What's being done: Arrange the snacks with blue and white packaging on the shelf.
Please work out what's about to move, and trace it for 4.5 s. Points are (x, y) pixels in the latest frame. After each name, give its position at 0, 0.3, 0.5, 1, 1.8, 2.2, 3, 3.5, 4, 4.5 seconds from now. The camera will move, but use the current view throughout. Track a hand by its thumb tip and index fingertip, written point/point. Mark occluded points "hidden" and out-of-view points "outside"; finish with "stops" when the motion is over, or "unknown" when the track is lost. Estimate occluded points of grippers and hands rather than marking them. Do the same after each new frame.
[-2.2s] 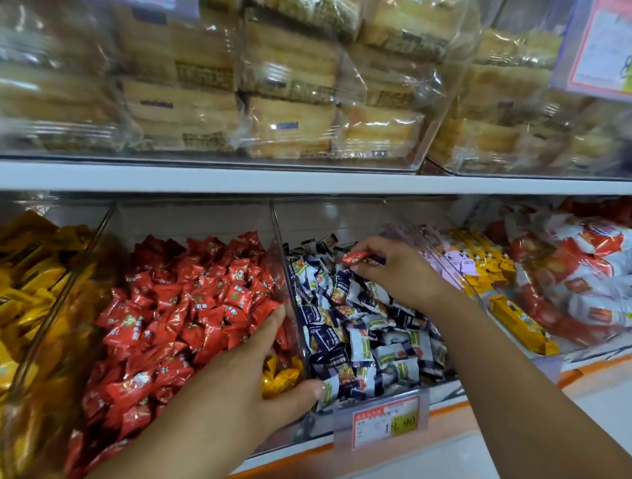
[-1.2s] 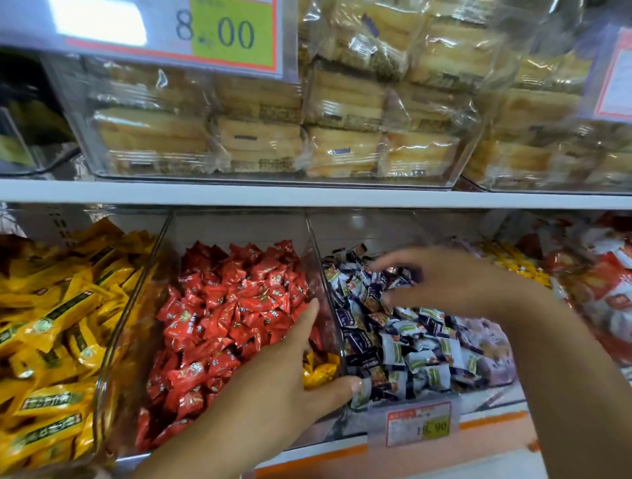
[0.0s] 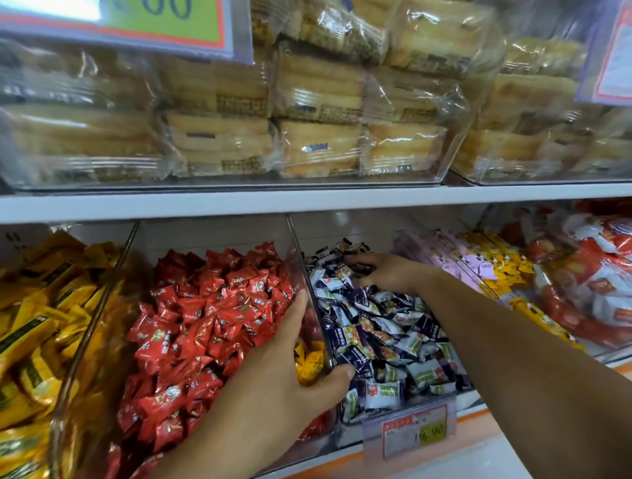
bunch of yellow wrapped candies: (309, 361) (309, 360) (307, 360) (306, 368) (307, 376) (303, 387) stops
pile of blue and white wrapped snacks: (380, 331) (382, 328) (382, 321) (378, 337) (370, 331) (370, 331) (375, 329) (372, 332) (373, 344) (389, 348)
red wrapped candy: hidden hidden hidden (409, 364) (409, 364) (400, 352) hidden hidden hidden hidden
red wrapped candy: hidden hidden hidden hidden hidden hidden hidden (379, 271) (397, 300) (407, 311)
left hand: (363, 362)/(306, 269) (364, 362)/(305, 267) (359, 358)/(299, 267) (357, 376)/(306, 278) (357, 387)/(309, 283) (349, 398)/(307, 295) (348, 393)/(307, 297) (355, 393)/(310, 292) stops
right hand: (348, 286)/(343, 259) (361, 273)/(355, 250) (358, 254)/(354, 226) (389, 289)/(377, 263) (417, 343)/(405, 334) (383, 350)/(373, 343) (365, 257)/(364, 255) (372, 290)/(351, 271) (356, 326)/(354, 286) (405, 312)/(388, 298)

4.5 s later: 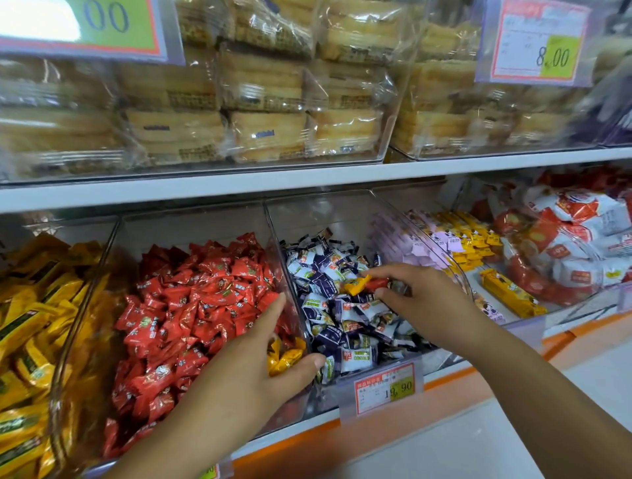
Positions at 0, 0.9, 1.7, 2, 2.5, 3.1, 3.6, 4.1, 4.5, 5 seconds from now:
bunch of yellow wrapped candies: (284, 356) (271, 336) (272, 327) (279, 325) (280, 326) (281, 326) (281, 328) (281, 328) (282, 330) (275, 324)
pile of blue and white wrapped snacks: (346, 308) (346, 308) (336, 290) (340, 296) (345, 297) (346, 287) (358, 302) (342, 287) (344, 297) (336, 293)
yellow wrapped candy: (357, 285) (350, 258) hidden hidden hidden hidden hidden hidden hidden hidden
red wrapped candy: hidden hidden hidden hidden hidden hidden hidden hidden (327, 289) (340, 284)
left hand: (325, 357)/(287, 274) (316, 342)/(295, 272) (297, 327)/(297, 311) (335, 331)/(298, 310) (332, 331)/(291, 254) (328, 335)/(293, 261) (330, 335)/(290, 260) (327, 336)/(290, 261) (326, 334)/(284, 263) (325, 326)/(282, 247)
right hand: (376, 286)/(360, 275) (369, 247)/(371, 250) (317, 334)/(308, 282) (318, 294)/(311, 263) (307, 324)/(291, 283) (319, 369)/(300, 329) (344, 269)/(327, 256) (342, 330)/(317, 295) (328, 302)/(330, 282) (343, 294)/(350, 279)

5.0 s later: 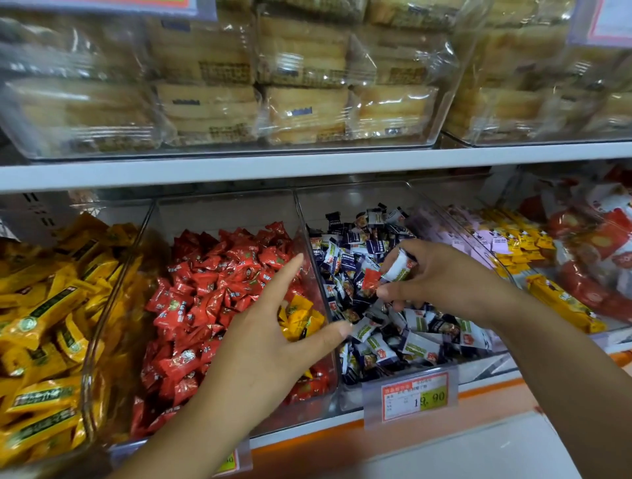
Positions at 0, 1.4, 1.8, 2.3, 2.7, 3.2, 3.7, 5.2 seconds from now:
pile of blue and white wrapped snacks: (380, 301) (380, 301) (380, 301) (380, 301) (379, 288) (385, 299) (376, 283) (376, 283)
left hand: (354, 326)/(311, 238) (75, 266)/(40, 256) (54, 269)/(59, 246) (358, 369)/(316, 325) (359, 360)/(322, 340) stops
right hand: (373, 291)/(381, 275) (262, 291)/(257, 275) (254, 296)/(248, 282) (412, 333)/(395, 306) (367, 368)/(353, 292) (348, 241)/(352, 207) (356, 386)/(340, 300) (370, 331)/(350, 321)

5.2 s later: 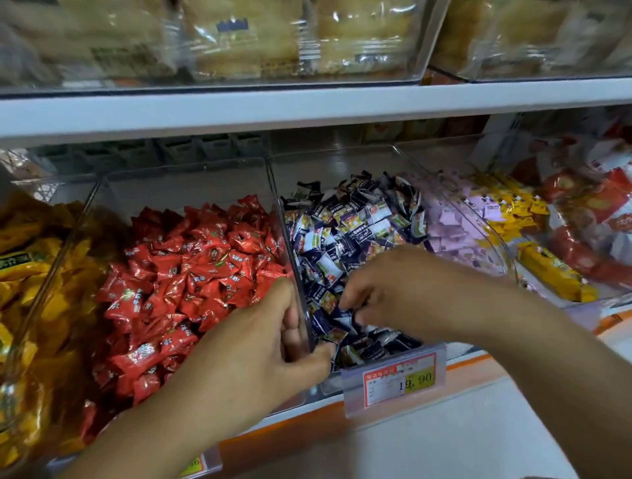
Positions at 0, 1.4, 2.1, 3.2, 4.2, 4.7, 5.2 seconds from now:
pile of blue and white wrapped snacks: (355, 262) (358, 276) (358, 276) (356, 261) (363, 269) (355, 263) (354, 270)
right hand: (353, 314)/(332, 302) (364, 279)/(353, 257) (323, 237)/(308, 228) (321, 376)/(293, 308) (385, 231)/(365, 188) (368, 339)/(372, 246) (364, 267)/(357, 221)

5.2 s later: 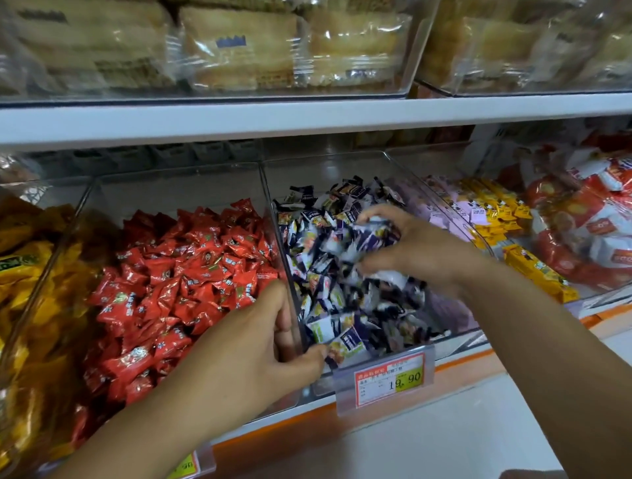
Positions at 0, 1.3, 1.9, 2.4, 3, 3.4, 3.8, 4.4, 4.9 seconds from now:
pile of blue and white wrapped snacks: (346, 272) (345, 266) (352, 273) (351, 277) (349, 272) (347, 271) (350, 282) (367, 279) (359, 281)
right hand: (355, 269)/(349, 225) (341, 358)/(335, 322) (358, 260)/(377, 261) (328, 231)/(314, 212) (338, 265)/(329, 256) (314, 290)/(303, 259) (302, 211)/(293, 208) (338, 239)/(320, 241) (292, 257)/(291, 256)

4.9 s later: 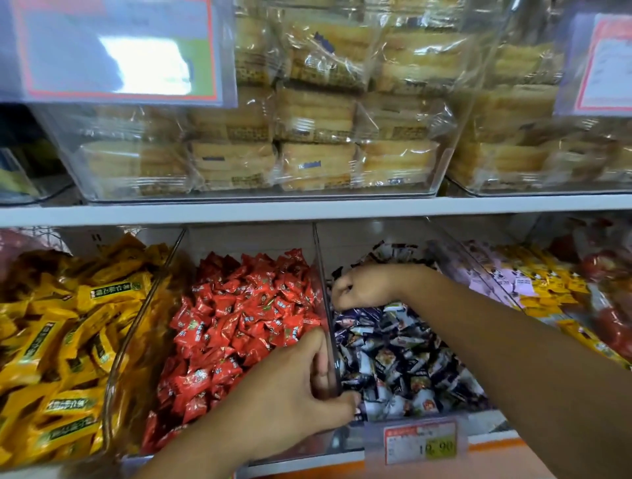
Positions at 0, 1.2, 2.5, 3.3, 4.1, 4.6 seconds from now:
left hand: (366, 399)/(326, 375) (366, 395)/(327, 372) (366, 397)/(327, 375) (364, 393)/(325, 373) (364, 396)/(337, 361) (363, 391)/(326, 372)
right hand: (334, 305)/(332, 304) (392, 307)/(378, 281) (341, 290)/(336, 270) (373, 326)/(363, 302) (397, 292)/(378, 292) (382, 291)/(394, 257)

